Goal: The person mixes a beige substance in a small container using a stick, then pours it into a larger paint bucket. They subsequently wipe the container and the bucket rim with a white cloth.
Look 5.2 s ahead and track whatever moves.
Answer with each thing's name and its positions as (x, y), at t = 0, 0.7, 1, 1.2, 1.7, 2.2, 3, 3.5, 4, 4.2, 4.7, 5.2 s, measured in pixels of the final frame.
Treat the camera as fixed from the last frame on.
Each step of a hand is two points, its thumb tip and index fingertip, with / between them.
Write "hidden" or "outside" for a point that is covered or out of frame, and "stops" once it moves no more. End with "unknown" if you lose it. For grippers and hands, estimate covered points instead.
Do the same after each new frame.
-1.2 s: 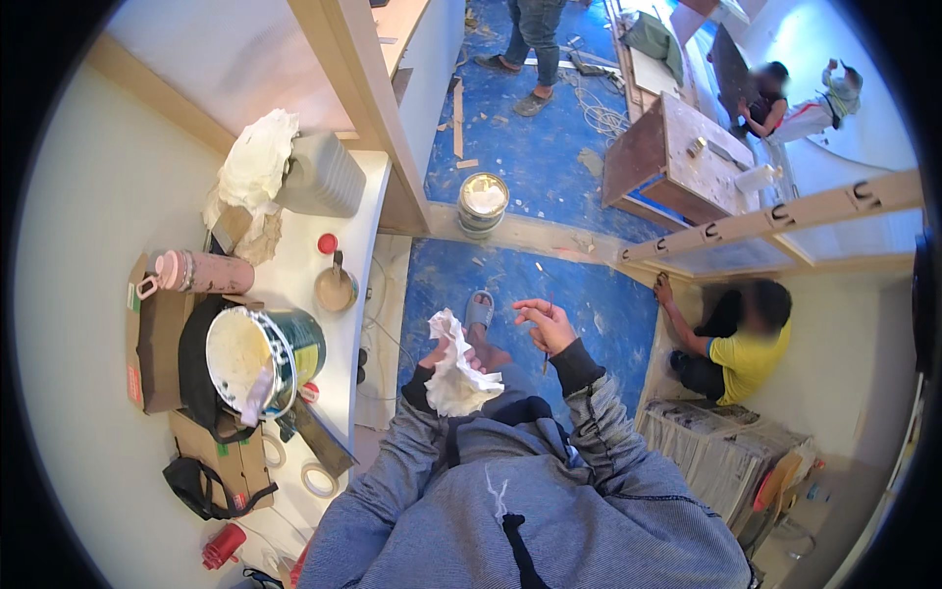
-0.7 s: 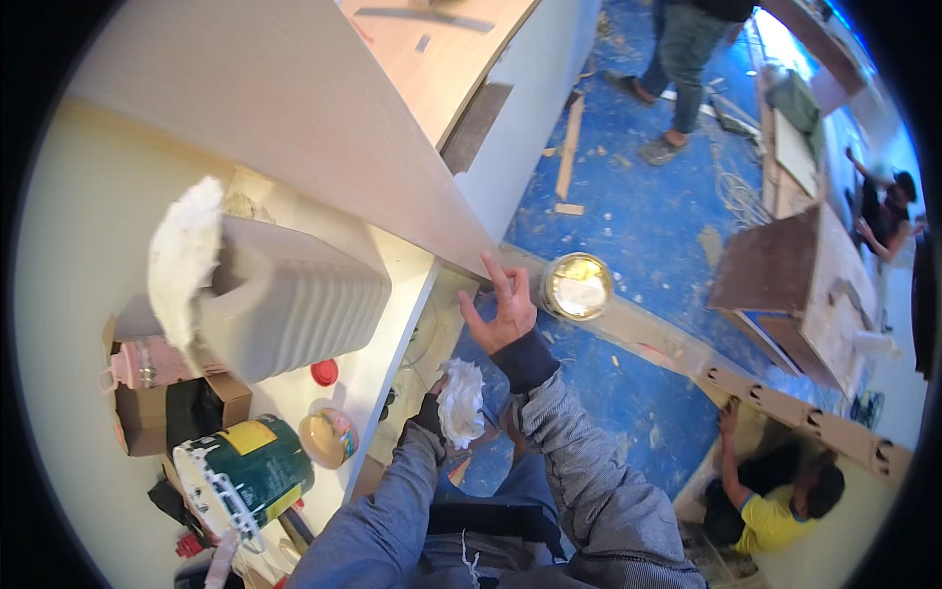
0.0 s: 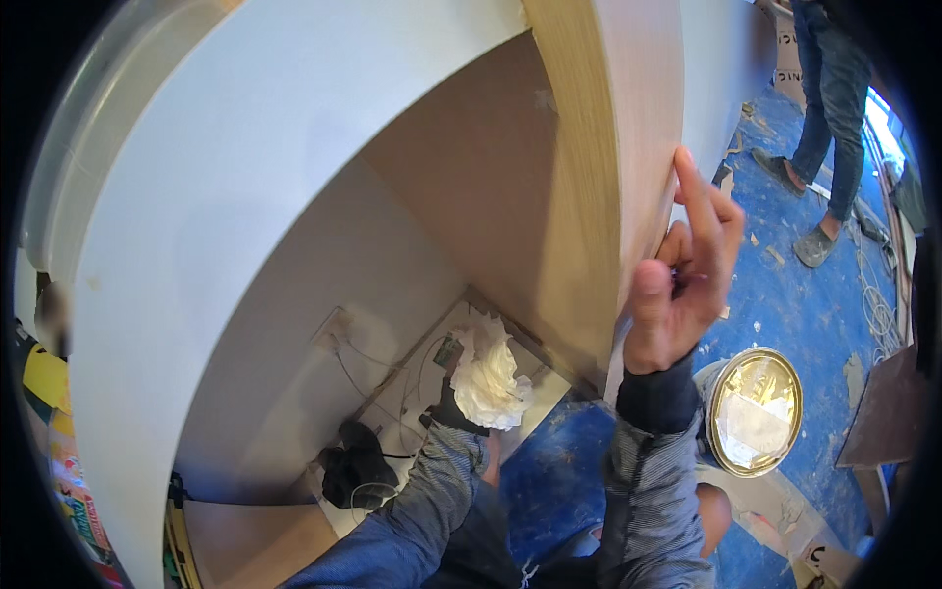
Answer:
crumpled white cloth: (487, 377) (310, 148) (335, 135) (349, 146) (346, 148) (363, 163) (378, 145) (378, 151) (423, 171) (420, 178) (500, 221) (491, 232)
thin dark stick: (683, 278) (666, 283) (659, 284) (663, 284) (661, 285) (657, 288) (664, 290) (661, 287) (662, 290) (659, 293) (660, 290) hidden
left hand: (456, 336)/(488, 327) (308, 145)/(292, 140) (320, 89)/(301, 94) (329, 90)/(307, 85) (332, 88)/(309, 78) (333, 96)/(316, 83) (355, 93)/(333, 78) (345, 95)/(327, 82) (372, 95)/(351, 72) (372, 98)/(349, 73) (415, 97)/(411, 66) (443, 107)/(426, 76)
right hand: (580, 274)/(675, 157) (563, 257)/(658, 158) (570, 255)/(663, 162) (575, 253)/(665, 165) (574, 252)/(674, 166) (579, 249)/(677, 167) (586, 250)/(684, 170) (570, 256)/(671, 172) (570, 256)/(669, 172) (572, 257)/(673, 175) (570, 256)/(664, 175) (570, 254)/(651, 174)

